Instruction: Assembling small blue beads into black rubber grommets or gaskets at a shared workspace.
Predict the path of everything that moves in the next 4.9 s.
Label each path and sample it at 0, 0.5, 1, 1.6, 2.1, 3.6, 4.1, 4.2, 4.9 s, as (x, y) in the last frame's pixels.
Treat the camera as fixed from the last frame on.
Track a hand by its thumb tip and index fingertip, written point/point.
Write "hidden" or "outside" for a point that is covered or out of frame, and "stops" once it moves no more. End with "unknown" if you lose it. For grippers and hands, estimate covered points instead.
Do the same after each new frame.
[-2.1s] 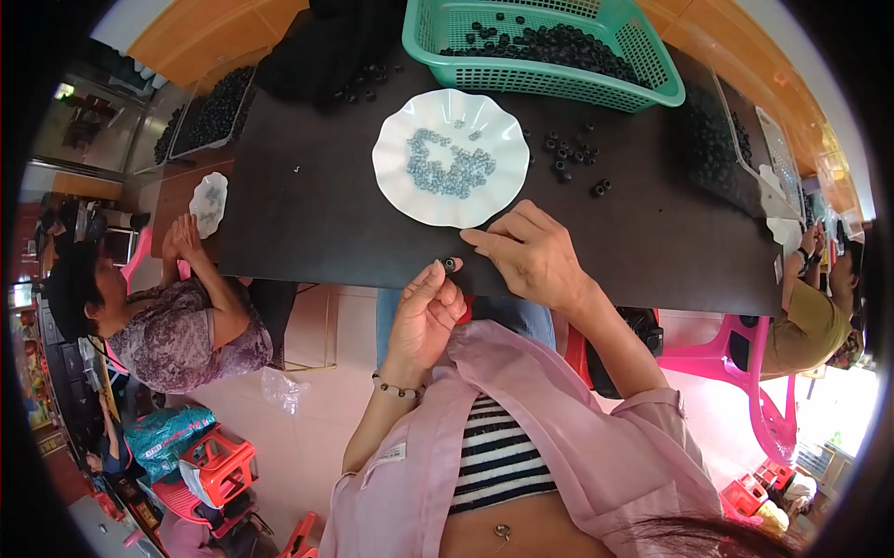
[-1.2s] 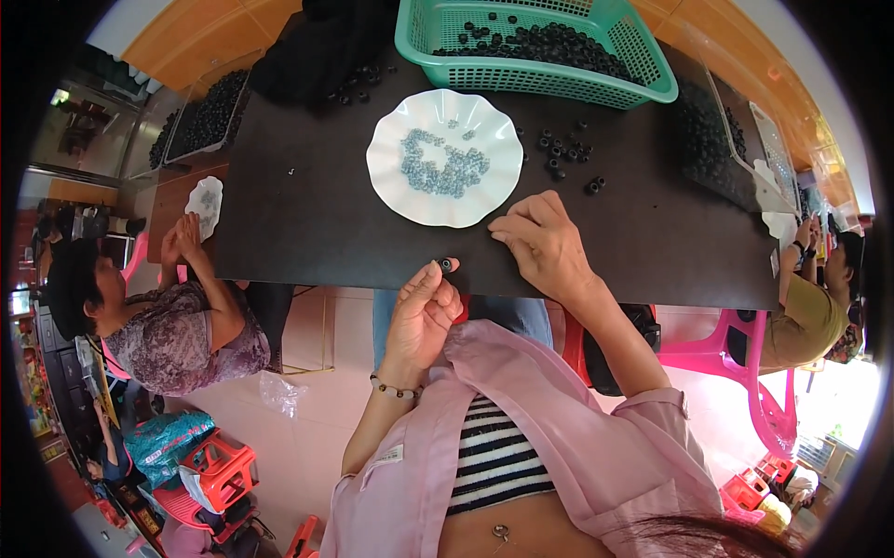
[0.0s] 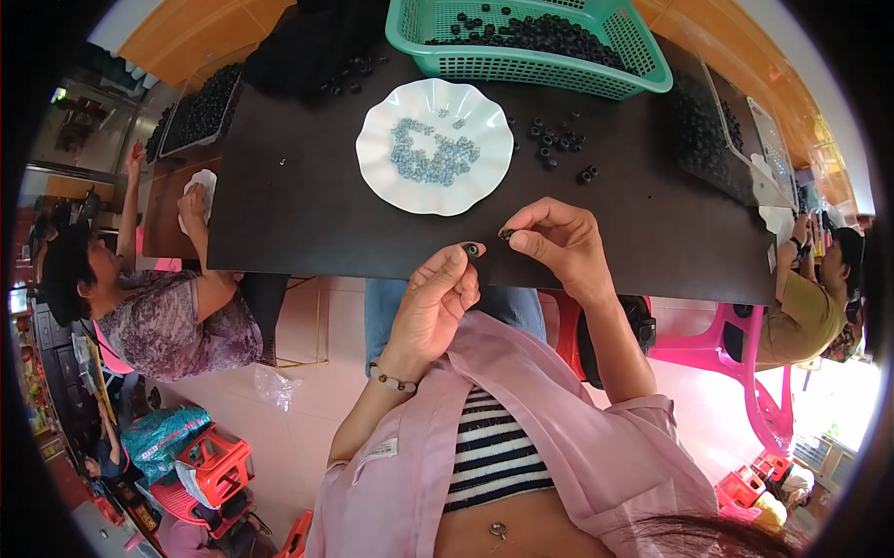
black rubber grommet: (471, 250) (482, 252) (483, 257) (483, 257) (482, 260) (490, 284) (484, 282) (484, 283) (485, 293)
small black ring cap: (506, 234) (502, 244) (497, 253) (494, 257) (489, 258) (499, 284) (493, 284) (493, 284) (491, 294)
left hand: (454, 249)/(479, 247) (465, 254)/(489, 253) (464, 258)/(486, 258) (466, 260)/(485, 259) (466, 262)/(486, 262) (481, 281)/(494, 278) (467, 281)/(486, 292) (467, 282)/(485, 291) (474, 294)/(492, 298)
right hand: (515, 237)/(512, 228) (509, 247)/(506, 240) (507, 260)/(503, 244) (504, 264)/(501, 249) (499, 265)/(498, 251) (500, 292)/(479, 257) (491, 300)/(469, 273) (489, 300)/(469, 275) (487, 308)/(472, 285)

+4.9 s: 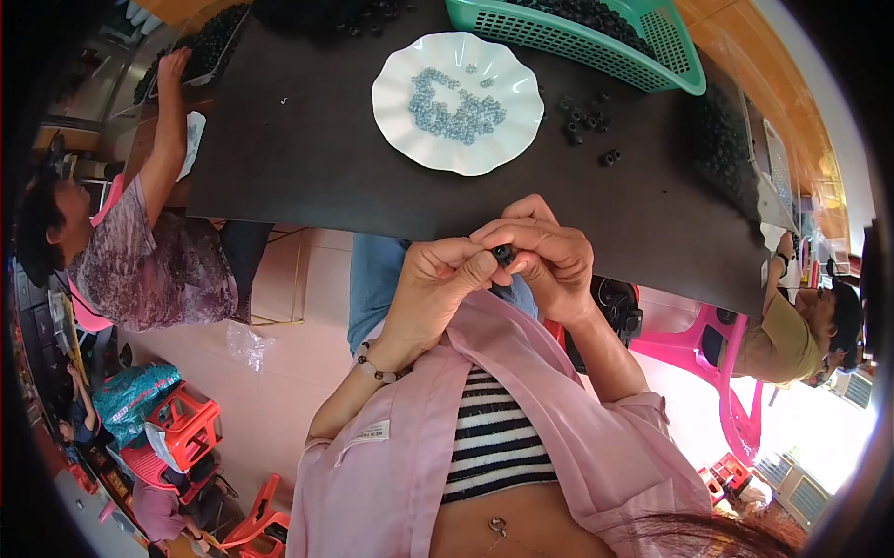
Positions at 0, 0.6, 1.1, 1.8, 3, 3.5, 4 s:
black rubber grommet: (501, 254) (510, 240) (518, 239) hidden hidden hidden hidden
small black ring cap: (508, 257) (517, 246) (528, 247) hidden hidden hidden hidden
black rubber grommet: hidden hidden hidden hidden hidden (557, 179) (542, 198)
left hand: (490, 254)/(506, 262) (497, 244)/(514, 249) (507, 244)/(521, 242) (464, 211)/(482, 202) (462, 218)/(477, 213) (486, 218)/(505, 224) (491, 217)/(511, 220)
right hand: (505, 269)/(489, 244) (517, 262)/(494, 226) (531, 271)/(502, 218) (639, 163)/(644, 135) (573, 149)/(586, 142) (564, 194)/(559, 167) (550, 206)/(537, 185)

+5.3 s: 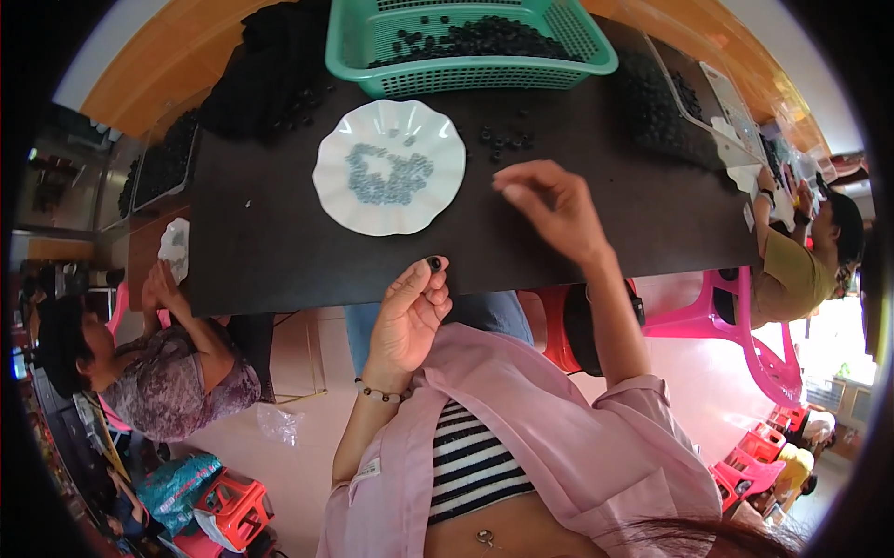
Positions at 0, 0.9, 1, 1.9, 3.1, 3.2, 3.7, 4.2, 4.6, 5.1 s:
black rubber grommet: (434, 264) (413, 267) (415, 267) (423, 272) (431, 270) (432, 271) (418, 274) (431, 273) (431, 272) (411, 274)
left hand: (420, 264)/(441, 261) (398, 270)/(420, 263) (400, 271)/(422, 263) (406, 276)/(427, 271) (418, 274)/(432, 280) (416, 275)/(430, 280) (403, 280)/(429, 268) (415, 276)/(439, 266) (414, 274)/(439, 267) (398, 275)/(420, 268)
right hand: (511, 194)/(503, 184) (411, 158)/(390, 160) (409, 164)/(388, 170) (402, 174)/(397, 177) (440, 262)/(426, 260) (440, 264)/(424, 261) (493, 200)/(480, 198) (553, 124)/(551, 118) (520, 126)/(525, 119) (516, 127)/(507, 120)

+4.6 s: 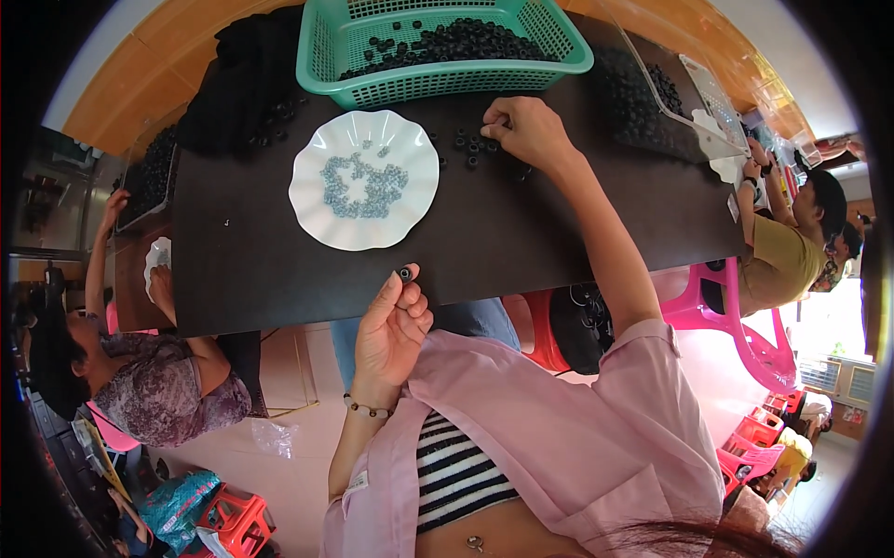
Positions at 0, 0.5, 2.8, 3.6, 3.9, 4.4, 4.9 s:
black rubber grommet: (405, 273) (385, 276) (423, 283) (437, 312) (435, 315) (425, 327) (415, 337)
small black ring cap: hidden hidden (430, 282) (445, 312) (444, 314) hidden hidden
left hand: (389, 276)/(413, 268) (373, 277)/(395, 270) (406, 287)/(425, 290) (432, 313)/(441, 302) (426, 317)/(438, 321) (419, 328)/(426, 340) (406, 334)/(416, 322)
right hand: (490, 128)/(495, 120) (483, 129)/(474, 122) (438, 287)/(436, 274) (451, 323)/(439, 301) (454, 316)/(437, 302) (438, 341)/(425, 325) (430, 358)/(396, 320)

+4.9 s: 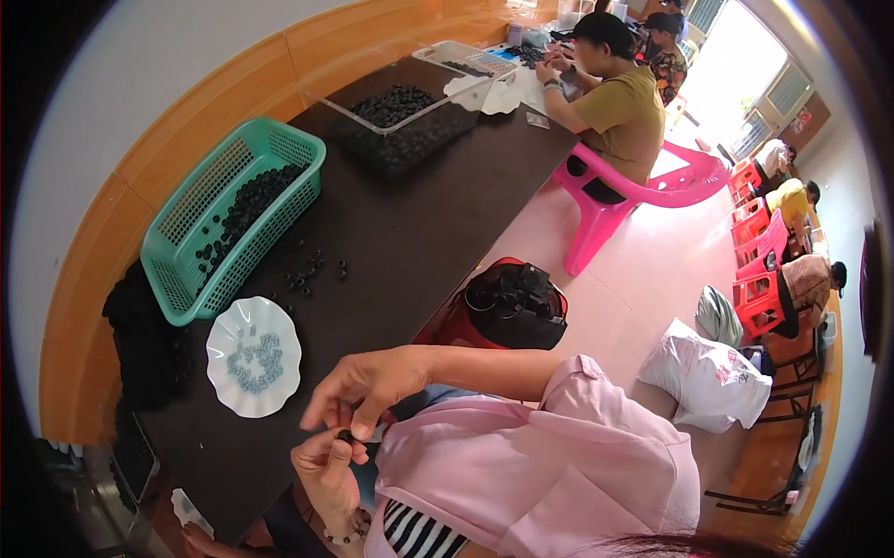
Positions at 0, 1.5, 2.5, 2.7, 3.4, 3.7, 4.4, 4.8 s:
black rubber grommet: (345, 437) (321, 425) (328, 409) (326, 410) (337, 407) (328, 382) hidden hidden
small black ring cap: hidden hidden (333, 407) (332, 409) (341, 405) (330, 386) hidden hidden
left hand: (339, 439)/(346, 426) (314, 431)/(324, 431) (321, 417)/(333, 410) (321, 419)/(334, 413) (336, 415)/(345, 407) (331, 412)/(340, 397) (329, 410)/(329, 392) (330, 410)/(329, 391)
right hand: (358, 443)/(324, 435) (338, 431)/(315, 428) (341, 411)/(311, 404) (339, 415)/(311, 409) (345, 412)/(319, 410) (339, 389)/(319, 385) (398, 92)/(396, 76) (358, 258)/(339, 249)

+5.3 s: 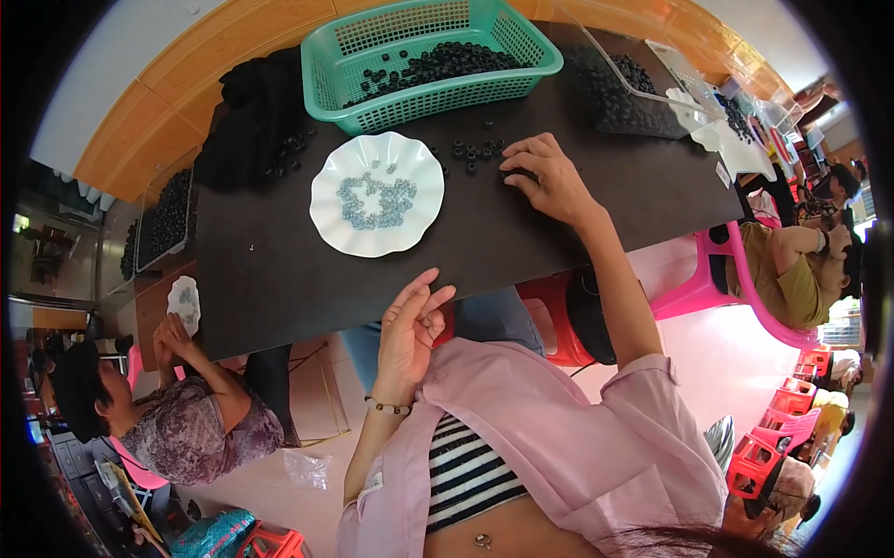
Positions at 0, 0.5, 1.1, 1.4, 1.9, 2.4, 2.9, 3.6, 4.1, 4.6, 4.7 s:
black rubber grommet: (489, 208) (451, 252) (437, 286) (435, 289) (435, 295) (381, 279) (392, 273) (392, 275) (394, 276) (398, 282) (398, 283)
left hand: (421, 289)/(433, 274) (419, 277)/(443, 269) (422, 286)/(439, 280) (423, 292)/(436, 276) (425, 294)/(443, 288) (370, 281)/(389, 273) (381, 275)/(400, 271) (383, 276)/(403, 272) (386, 278)/(406, 273) stops
right hand: (516, 180)/(511, 167) (464, 257)/(464, 246) (459, 287)/(428, 257) (453, 292)/(429, 274) (454, 296)/(438, 284) (424, 186)/(418, 176) (391, 153)/(379, 152) (392, 165)/(386, 162) (388, 177)/(377, 178) (386, 201)/(380, 200) (387, 201)/(381, 200)

